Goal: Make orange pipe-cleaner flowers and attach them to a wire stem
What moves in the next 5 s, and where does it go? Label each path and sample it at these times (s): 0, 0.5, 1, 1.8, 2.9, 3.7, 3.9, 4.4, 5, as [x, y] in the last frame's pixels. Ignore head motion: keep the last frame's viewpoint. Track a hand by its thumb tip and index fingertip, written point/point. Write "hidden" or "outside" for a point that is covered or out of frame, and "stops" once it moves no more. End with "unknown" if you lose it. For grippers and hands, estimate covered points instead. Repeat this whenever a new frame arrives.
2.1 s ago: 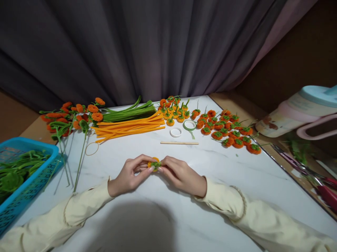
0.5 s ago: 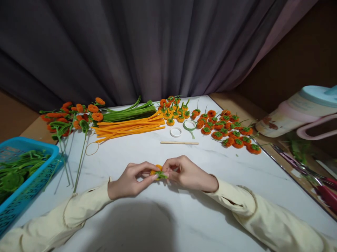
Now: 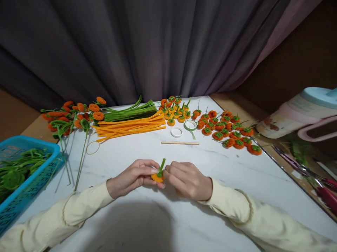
orange pipe-cleaner flower with green stem: [158, 176] [157, 163] [159, 169] [160, 167] [155, 167] stops
left hand: [159, 171]/[160, 171] [156, 164]/[157, 159] [159, 172]/[160, 166] [160, 163]/[163, 163] [155, 167]/[156, 162] [158, 166]/[157, 166] [157, 165]/[157, 165] [157, 167]/[156, 169] [157, 164]/[157, 166]
right hand: [167, 180]/[164, 181] [167, 162]/[164, 166] [169, 167]/[166, 173] [172, 168]/[166, 172] [165, 175]/[161, 172] [163, 175]/[158, 175] [163, 173]/[161, 172] [161, 174]/[158, 178] [161, 172]/[160, 176]

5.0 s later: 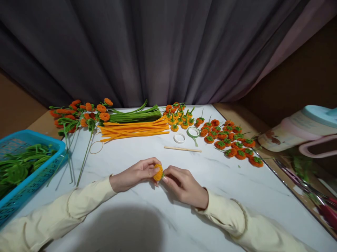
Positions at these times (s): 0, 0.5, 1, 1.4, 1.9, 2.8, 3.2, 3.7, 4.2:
orange pipe-cleaner flower with green stem: [158, 173] [154, 164] [150, 155] [151, 155] [151, 156] [153, 159] [152, 163] [152, 175] [152, 167]
wooden stick: [183, 149] [181, 150] [182, 153] [173, 171] [170, 174] [171, 183] [172, 186] [172, 186] [177, 181]
left hand: [161, 168]/[160, 171] [155, 161]/[156, 161] [149, 155]/[151, 153] [150, 154]/[151, 153] [153, 157]/[151, 156] [153, 159]/[155, 155] [154, 162]/[155, 158] [152, 175]/[158, 181] [149, 166]/[157, 167]
right hand: [164, 177]/[162, 181] [175, 153]/[171, 147] [175, 149]/[172, 153] [166, 161]/[161, 158] [159, 162]/[156, 161] [156, 163]/[160, 173] [159, 161]/[160, 170] [157, 169]/[160, 181] [162, 161]/[158, 166]

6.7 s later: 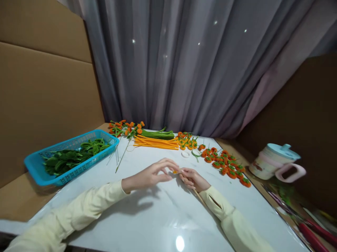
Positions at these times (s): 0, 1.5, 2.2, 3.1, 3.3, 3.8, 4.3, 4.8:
orange pipe-cleaner flower with green stem: [175, 172] [163, 169] [163, 170] [163, 167] [163, 167] stops
wooden stick: [192, 190] [176, 180] [176, 183] [174, 178] hidden hidden hidden hidden
left hand: [172, 180]/[180, 175] [163, 168]/[166, 168] [166, 167]/[167, 169] [164, 166]/[164, 168] [164, 166]/[164, 168] [164, 167]/[164, 168] [165, 170]/[164, 170] [163, 169]/[167, 169]
right hand: [180, 171]/[179, 175] [168, 173]/[166, 175] [166, 173]/[167, 173] [169, 172]/[164, 171] [168, 173]/[165, 172] [168, 173]/[164, 175] [166, 175]/[165, 179] [169, 176]/[167, 176]

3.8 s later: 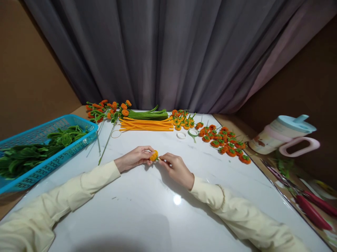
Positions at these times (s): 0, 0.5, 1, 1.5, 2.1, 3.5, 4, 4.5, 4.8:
wooden stick: hidden hidden hidden [167, 165] [170, 169] [174, 167] stops
left hand: [155, 155]/[155, 155] [156, 158]/[156, 158] [153, 157]/[158, 156] [158, 158]/[159, 162] [159, 154]/[159, 163] [159, 153]/[163, 152] [160, 156]/[160, 154] [160, 157]/[159, 156] [160, 155]/[161, 153]
right hand: [160, 161]/[156, 163] [158, 163]/[157, 167] [161, 165]/[158, 164] [158, 165]/[157, 167] [160, 159]/[155, 167] [160, 158]/[162, 160] stops

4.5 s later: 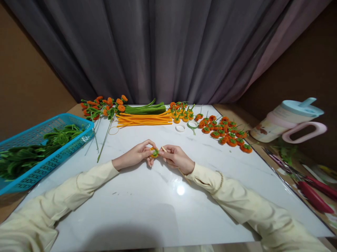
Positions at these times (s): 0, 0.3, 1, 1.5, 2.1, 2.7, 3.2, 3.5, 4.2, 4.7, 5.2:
wooden stick: [172, 160] [172, 159] [168, 155] [171, 168] stops
left hand: [158, 151]/[157, 150] [157, 149]/[159, 147] [154, 145]/[158, 146] [156, 148]/[152, 152] [158, 157]/[156, 156] [157, 156]/[161, 154] [156, 155]/[163, 153] [156, 152]/[162, 151] [157, 156]/[159, 150] [158, 156]/[153, 157] [158, 158]/[154, 155]
right hand: [158, 152]/[161, 153] [159, 151]/[161, 152] [161, 150]/[158, 146] [160, 158]/[155, 155] [161, 157]/[158, 154] [163, 158]/[158, 154] [164, 157]/[159, 154] [165, 155]/[159, 153] [163, 153]/[161, 151] [164, 157]/[159, 153] [162, 156]/[158, 150]

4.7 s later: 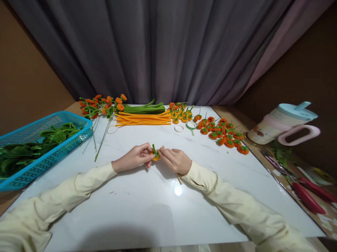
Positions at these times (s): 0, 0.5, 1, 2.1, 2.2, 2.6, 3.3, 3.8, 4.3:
orange pipe-cleaner flower with green stem: [155, 155] [155, 153] [154, 154] [155, 150] [155, 151] [157, 148] stops
left hand: [157, 155]/[151, 156] [156, 157]/[152, 155] [155, 159]/[151, 158] [155, 154]/[156, 150] [154, 150]/[155, 151] [156, 149]/[159, 148] [154, 149]/[158, 148] [154, 147]/[156, 150] [156, 151]/[159, 145]
right hand: [163, 157]/[157, 153] [161, 156]/[156, 149] [161, 155]/[155, 152] [160, 153]/[160, 154] [160, 153]/[160, 155] [162, 149]/[163, 150] [161, 145]/[158, 147] [161, 148]/[158, 151] [162, 148]/[158, 149]

